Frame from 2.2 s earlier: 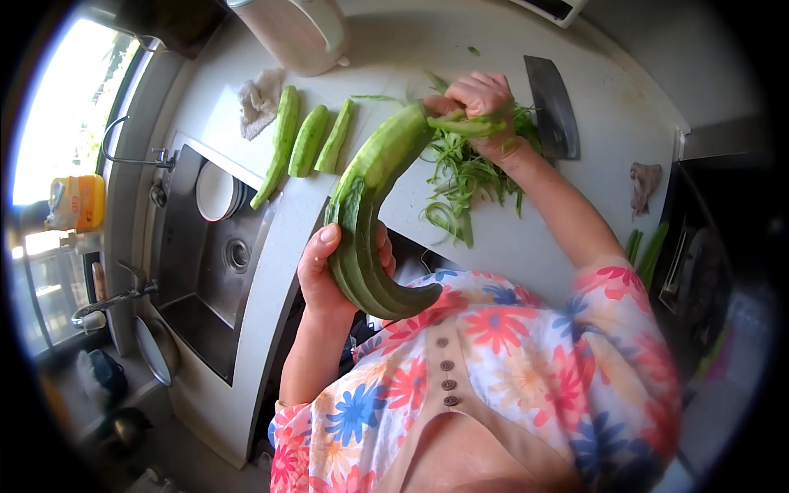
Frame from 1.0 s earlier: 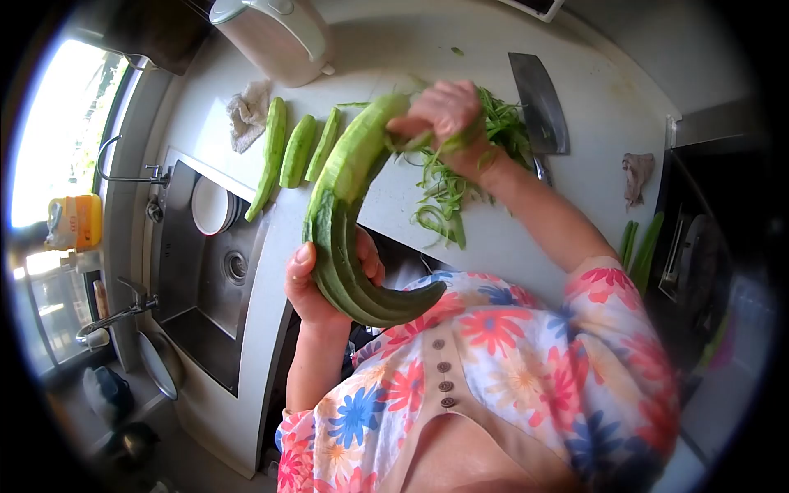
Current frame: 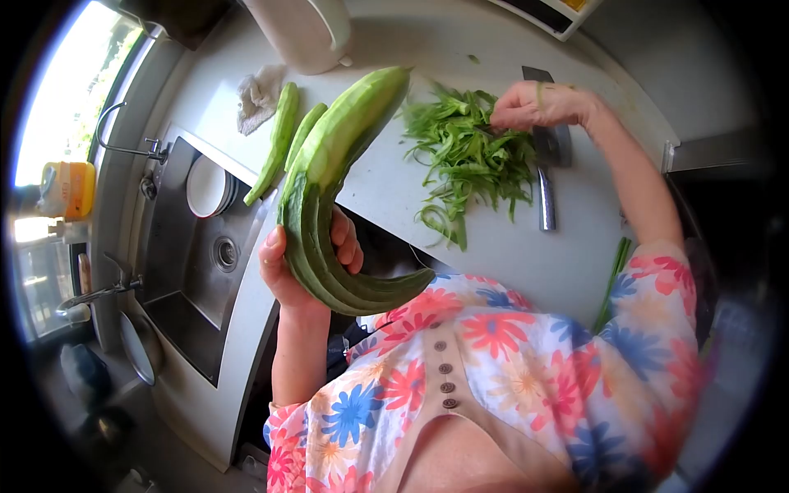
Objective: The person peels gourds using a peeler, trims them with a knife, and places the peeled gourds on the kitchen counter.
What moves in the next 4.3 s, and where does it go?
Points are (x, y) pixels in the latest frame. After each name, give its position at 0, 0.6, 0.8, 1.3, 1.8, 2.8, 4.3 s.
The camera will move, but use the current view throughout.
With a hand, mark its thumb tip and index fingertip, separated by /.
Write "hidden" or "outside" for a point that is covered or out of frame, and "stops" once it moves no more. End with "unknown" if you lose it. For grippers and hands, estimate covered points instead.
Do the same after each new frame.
long curved ridged gourd: (307, 219) (347, 212) (350, 228) (368, 228) (366, 234) (382, 232) (368, 234)
small metal peeler: (491, 126) (465, 62) (436, 84) (376, 184) (459, 90) (401, 159) (481, 88)
left hand: (270, 228)/(340, 182) (328, 193)/(360, 190) (345, 204)/(359, 209) (373, 203)/(377, 200) (371, 211)/(374, 211) (385, 209)/(386, 210) (359, 215)/(382, 223)
right hand: (493, 142)/(497, 140) (430, 72)/(432, 87) (426, 101)/(440, 82) (362, 174)/(401, 159) (457, 87)/(490, 93) (393, 157)/(430, 141) (474, 87)/(505, 93)

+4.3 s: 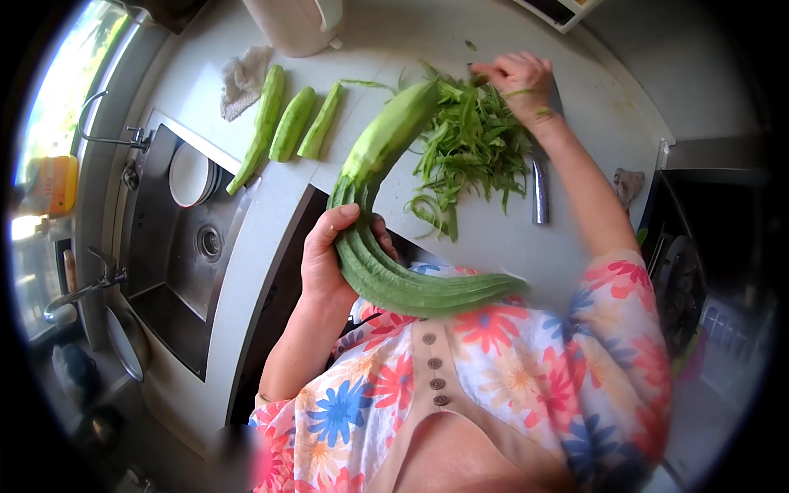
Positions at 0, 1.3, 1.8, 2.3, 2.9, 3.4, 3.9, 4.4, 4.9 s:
long curved ridged gourd: (355, 228) (364, 232) (366, 222) (358, 227) (354, 243) (375, 228) (360, 229) (353, 229) (353, 221)
small metal peeler: (477, 75) (463, 90) (480, 73) (467, 95) (460, 79) (434, 104) (498, 70) (469, 87) (476, 99)
left hand: (346, 208)/(371, 216) (356, 217)/(382, 225) (358, 209)/(384, 211) (341, 200)/(381, 193) (330, 211)/(390, 191) (357, 195)/(402, 187) (338, 203)/(393, 184) (330, 190)/(383, 173) (329, 195)/(366, 187)
right hand: (470, 73)/(502, 82) (452, 91)/(488, 88) (472, 66)/(491, 76) (455, 101)/(485, 104) (453, 78)/(487, 85) (425, 102)/(461, 102) (494, 63)/(520, 75) (466, 113)/(482, 88) (464, 116)/(488, 101)

